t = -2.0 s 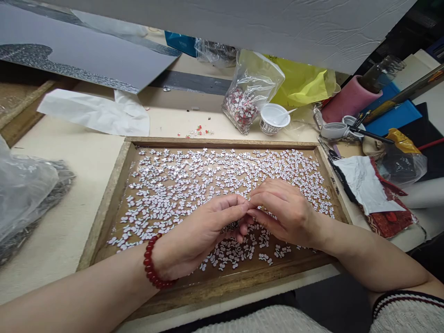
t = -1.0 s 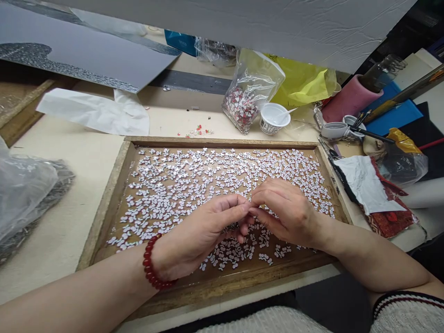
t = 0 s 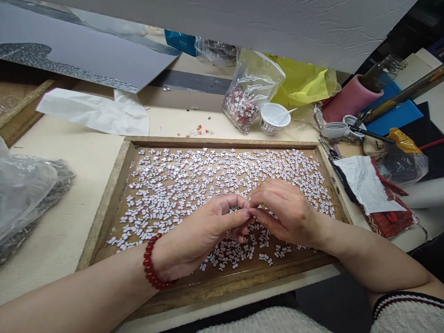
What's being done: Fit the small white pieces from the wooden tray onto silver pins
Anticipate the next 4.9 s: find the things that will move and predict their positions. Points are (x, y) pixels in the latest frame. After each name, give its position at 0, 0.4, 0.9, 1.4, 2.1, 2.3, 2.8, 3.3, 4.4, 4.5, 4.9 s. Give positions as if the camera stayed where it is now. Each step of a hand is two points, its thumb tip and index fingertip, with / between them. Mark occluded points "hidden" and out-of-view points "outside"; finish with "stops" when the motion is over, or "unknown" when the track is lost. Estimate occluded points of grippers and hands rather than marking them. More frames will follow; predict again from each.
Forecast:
left hand: (258, 210)/(251, 216) (253, 199)/(251, 216) (255, 200)/(249, 212) (256, 204)/(250, 211) (252, 198)/(251, 215) stops

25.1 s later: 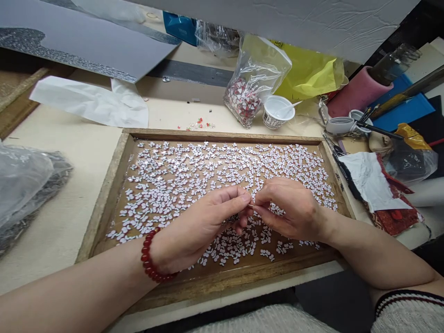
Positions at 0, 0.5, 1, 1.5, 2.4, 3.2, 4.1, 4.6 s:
right hand: (258, 210)/(260, 213) (257, 210)/(260, 212) (257, 206)/(260, 208) (258, 204)/(259, 204) (260, 205)/(259, 205) (258, 208)/(258, 208) (258, 208)/(259, 210) (259, 205)/(258, 206)

